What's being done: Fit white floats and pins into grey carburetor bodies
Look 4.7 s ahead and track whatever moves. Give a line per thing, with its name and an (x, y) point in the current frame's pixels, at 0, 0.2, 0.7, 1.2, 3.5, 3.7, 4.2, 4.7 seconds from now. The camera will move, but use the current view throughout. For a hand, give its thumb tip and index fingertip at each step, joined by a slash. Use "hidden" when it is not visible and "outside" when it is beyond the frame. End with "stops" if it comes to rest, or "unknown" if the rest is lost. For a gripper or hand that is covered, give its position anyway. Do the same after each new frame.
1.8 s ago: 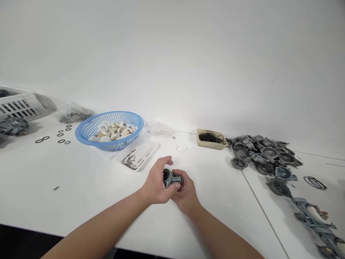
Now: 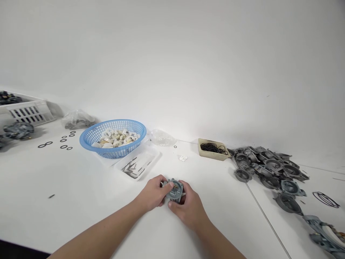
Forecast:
white plastic float: hidden hidden hidden hidden (133, 127) (154, 172) (170, 190) (173, 186)
left hand: (173, 181)/(168, 187) (174, 182)/(170, 188) (168, 171)/(163, 186) outside/(155, 256) (134, 129)/(133, 124) (160, 174)/(161, 162) (174, 196)/(173, 192) (174, 194)/(175, 191)
right hand: (172, 200)/(176, 184) (172, 200)/(178, 180) (170, 200)/(175, 183) (170, 200)/(174, 183) (173, 199)/(172, 183) (172, 205)/(171, 189) (170, 206)/(172, 186) (177, 199)/(179, 182)

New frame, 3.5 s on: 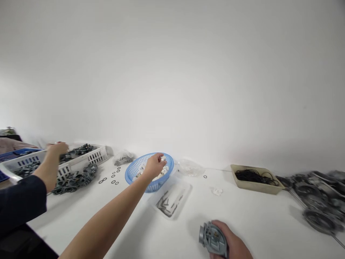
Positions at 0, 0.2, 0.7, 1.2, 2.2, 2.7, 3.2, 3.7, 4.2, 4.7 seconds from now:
white plastic float: (163, 159) (188, 207) (209, 232) (211, 227) (232, 233) (222, 240) (216, 238) (217, 243) stops
left hand: (164, 161)/(163, 157) (195, 210)/(193, 195) (216, 242)/(213, 235) (214, 237)/(214, 234) (219, 249)/(208, 215) (212, 255)/(205, 214) (207, 253)/(209, 217) (207, 252)/(210, 219) stops
right hand: (216, 246)/(210, 222) (216, 256)/(210, 231) (214, 257)/(211, 227) (220, 246)/(218, 221) (231, 246)/(231, 220) (223, 249)/(213, 228) (217, 249)/(209, 224) (216, 251)/(208, 232) (217, 250)/(209, 230) (216, 251)/(211, 228)

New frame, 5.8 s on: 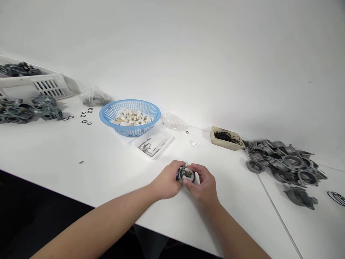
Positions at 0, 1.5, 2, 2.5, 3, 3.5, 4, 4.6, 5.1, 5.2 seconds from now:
left hand: (179, 181)/(187, 167) (145, 139)/(149, 140) (149, 151)/(156, 150) (148, 152)/(154, 151) stops

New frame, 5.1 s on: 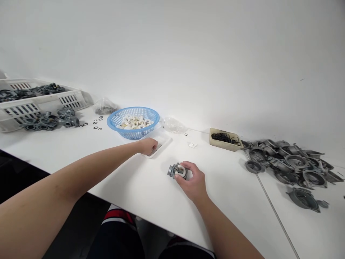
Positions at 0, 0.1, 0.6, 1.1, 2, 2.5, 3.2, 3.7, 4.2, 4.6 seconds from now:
left hand: (148, 151)/(154, 150) (148, 151)/(154, 150) (149, 151)/(153, 151) (148, 152)/(151, 154) (147, 151)/(153, 151) (147, 151)/(153, 151) (141, 150)/(147, 149) (141, 149)/(148, 148) unknown

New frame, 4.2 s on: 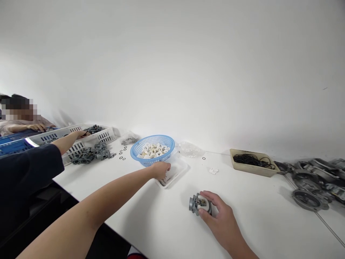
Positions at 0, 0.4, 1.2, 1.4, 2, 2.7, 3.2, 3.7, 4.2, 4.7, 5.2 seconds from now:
small metal pin: hidden (180, 175) (195, 204) (196, 204) (198, 204) (198, 205) (199, 206) (198, 207) (198, 206) (197, 204) (199, 202)

